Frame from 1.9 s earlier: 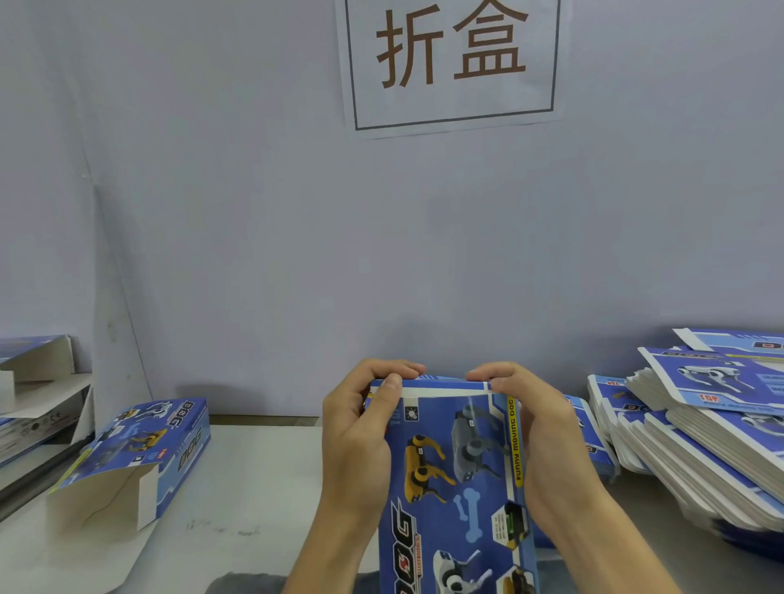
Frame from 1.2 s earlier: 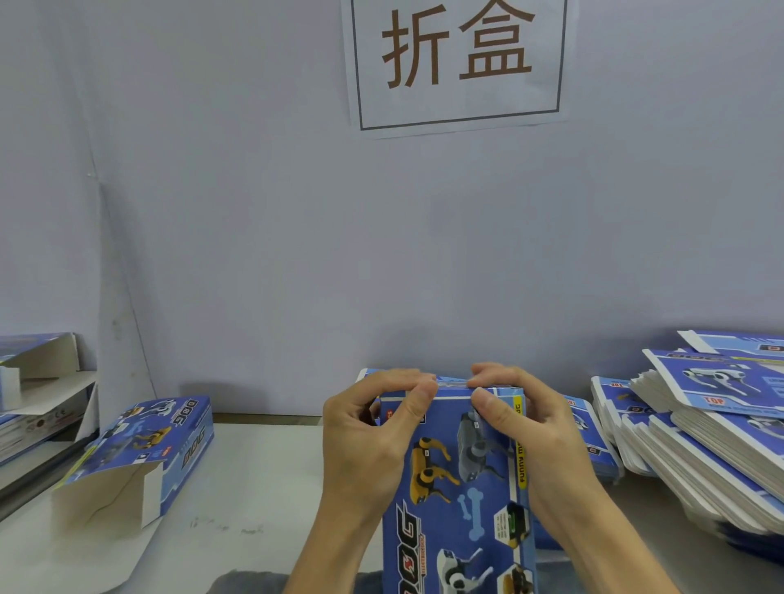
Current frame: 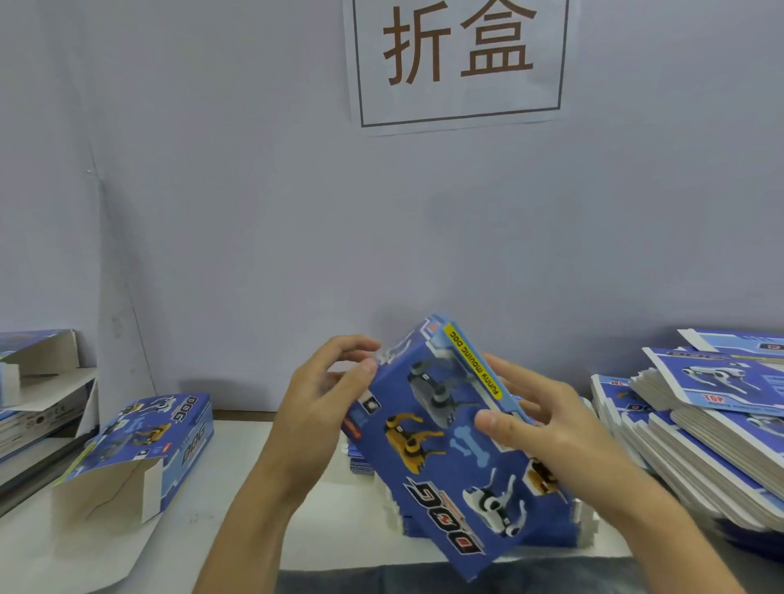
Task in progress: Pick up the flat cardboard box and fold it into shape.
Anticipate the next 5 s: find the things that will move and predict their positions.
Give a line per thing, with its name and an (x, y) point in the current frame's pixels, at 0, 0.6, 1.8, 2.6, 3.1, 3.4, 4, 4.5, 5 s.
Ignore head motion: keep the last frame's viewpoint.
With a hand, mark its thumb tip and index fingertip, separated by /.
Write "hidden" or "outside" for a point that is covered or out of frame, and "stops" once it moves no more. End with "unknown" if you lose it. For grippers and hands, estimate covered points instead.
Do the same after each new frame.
blue robot dog cardboard box: (453, 447) (510, 498) (511, 493) (523, 456) (469, 476) (71, 141) hidden hidden hidden
blue robot dog cardboard box: hidden hidden hidden (418, 461) (418, 461) (418, 461) (461, 463) (460, 456) (526, 299)
left hand: (367, 360)/(382, 353) (423, 449)/(432, 389) (433, 401)/(453, 369) (322, 329)/(352, 343) (377, 499)/(407, 412) (253, 333)/(235, 315) (417, 447)/(410, 414) (401, 417)/(398, 402) (368, 365)/(354, 331)
right hand: (461, 415)/(466, 349) (522, 486)/(483, 393) (506, 458)/(481, 400) (549, 410)/(511, 394) (656, 387)/(619, 395) (582, 397)/(549, 387) (474, 458)/(461, 443) (471, 455)/(462, 449) (621, 290)/(601, 289)

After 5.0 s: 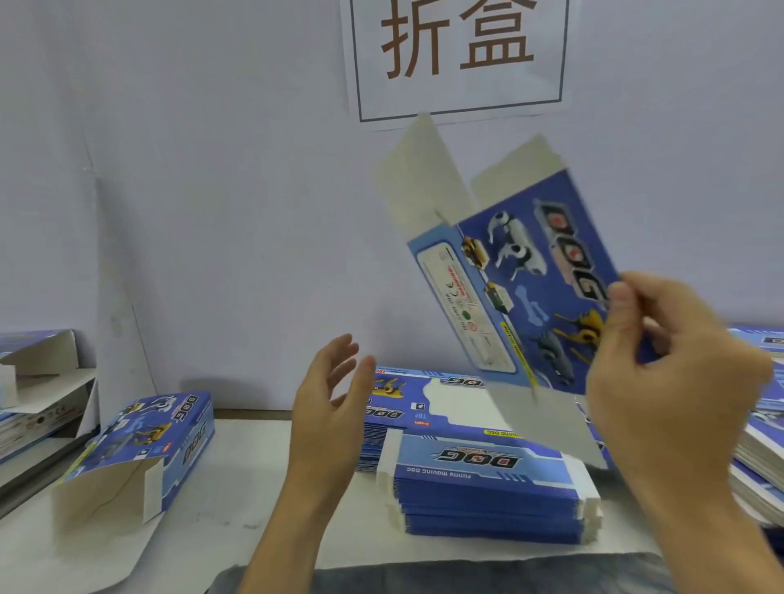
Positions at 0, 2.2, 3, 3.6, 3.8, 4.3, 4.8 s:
blue robot dog cardboard box: (529, 294) (498, 403) (481, 391) (420, 403) (437, 416) (465, 438) (466, 451)
left hand: (368, 363)/(354, 329) (519, 408)/(428, 305) (497, 369)/(447, 298) (389, 299)/(314, 258) (434, 315)/(374, 256) (463, 336)/(424, 335) (389, 328)/(377, 268)
right hand: (626, 285)/(605, 284) (475, 450)/(510, 212) (499, 337)/(543, 251) (427, 381)/(465, 284) (445, 363)/(526, 257) (569, 303)/(488, 328) (512, 338)/(487, 283)

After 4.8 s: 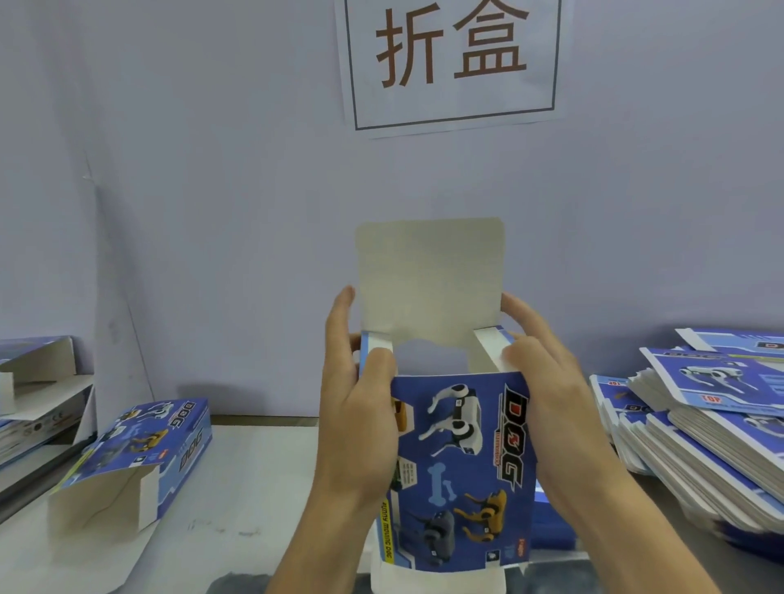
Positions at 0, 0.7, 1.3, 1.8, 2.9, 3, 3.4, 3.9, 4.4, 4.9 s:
blue robot dog cardboard box: (453, 459) (450, 455) (448, 453) (449, 457) (454, 460) (455, 460) (450, 461) (452, 461) (449, 458) (361, 359)
left hand: (382, 336)/(369, 276) (390, 346)/(403, 342) (419, 368)/(398, 333) (418, 337)/(403, 334) (416, 363)/(430, 345) (414, 360)/(428, 343) (414, 363)/(426, 357) (442, 399)/(436, 364) (431, 390)/(429, 351) (275, 317)/(237, 329)
right hand: (503, 345)/(478, 290) (497, 349)/(468, 337) (483, 361)/(483, 335) (488, 354)/(475, 337) (501, 361)/(487, 347) (510, 361)/(494, 348) (499, 376)/(491, 364) (505, 369)/(478, 362) (492, 361)/(474, 353) (438, 364)/(417, 373)

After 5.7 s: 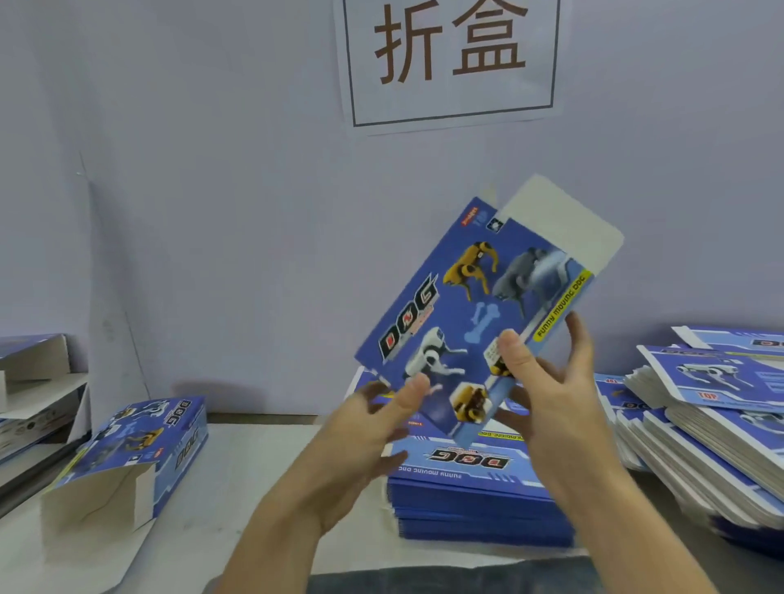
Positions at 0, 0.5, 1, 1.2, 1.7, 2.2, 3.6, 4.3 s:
blue robot dog cardboard box: (475, 321) (436, 468) (442, 490) (446, 498) (442, 501) (467, 461) (436, 526) (456, 407)
left hand: (438, 376)/(413, 384) (401, 361)/(369, 327) (392, 364)/(401, 403) (398, 394)/(406, 396) (354, 373)/(377, 397) (357, 348)/(382, 362) (413, 415)/(420, 411) (396, 415)/(402, 380)
right hand: (505, 340)/(554, 287) (452, 375)/(472, 319) (488, 351)/(448, 384) (483, 378)/(471, 375) (510, 372)/(465, 388) (493, 364)/(479, 341) (450, 419)/(447, 417) (676, 372)/(663, 349)

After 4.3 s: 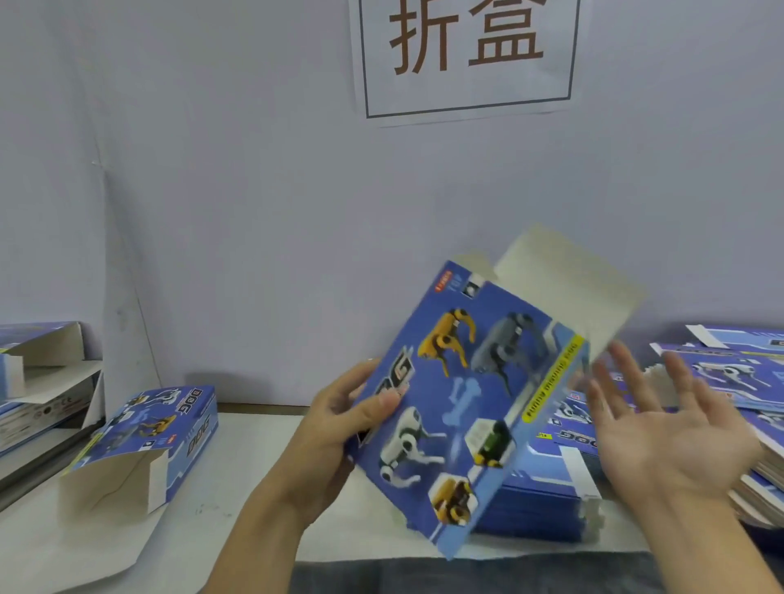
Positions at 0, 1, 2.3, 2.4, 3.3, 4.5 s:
blue robot dog cardboard box: (541, 468) (473, 458) (438, 348) (437, 349) (484, 413) (454, 412)
left hand: (409, 404)/(414, 371) (434, 469)/(420, 426) (415, 356)/(372, 318) (411, 358)/(371, 320) (435, 380)/(486, 291) (508, 437)/(424, 329)
right hand: (691, 368)/(678, 344) (468, 480)/(459, 437) (511, 341)/(505, 321) (505, 343)/(511, 320) (510, 334)/(506, 358) (505, 322)/(482, 292)

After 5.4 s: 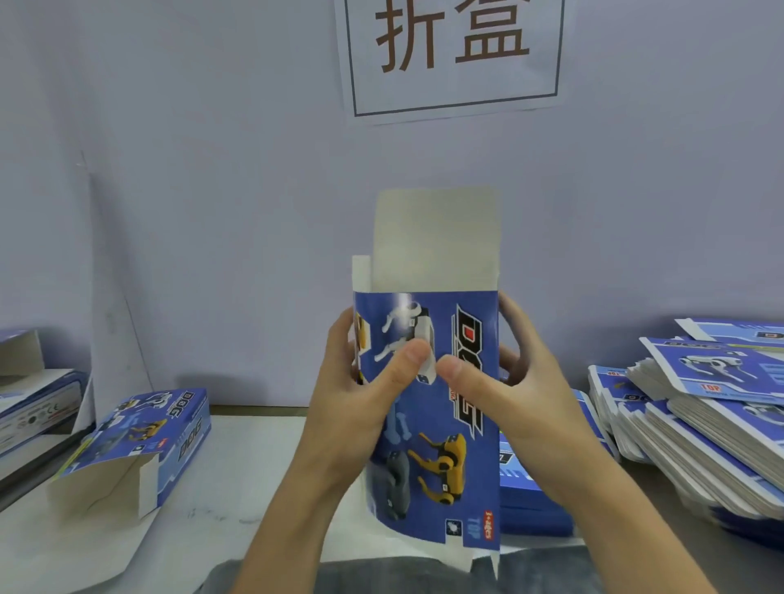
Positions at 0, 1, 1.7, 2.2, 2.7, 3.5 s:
blue robot dog cardboard box: (431, 414) (465, 391) (469, 400) (456, 412) (447, 442) (440, 443)
left hand: (426, 350)/(405, 305) (438, 334)/(403, 304) (438, 326)/(372, 273) (429, 334)/(368, 233) (362, 291)/(381, 336) (332, 315)/(365, 330)
right hand: (424, 370)/(475, 281) (518, 316)/(486, 304) (517, 298)/(488, 275) (501, 315)/(525, 232) (493, 306)/(468, 310) (538, 311)/(481, 331)

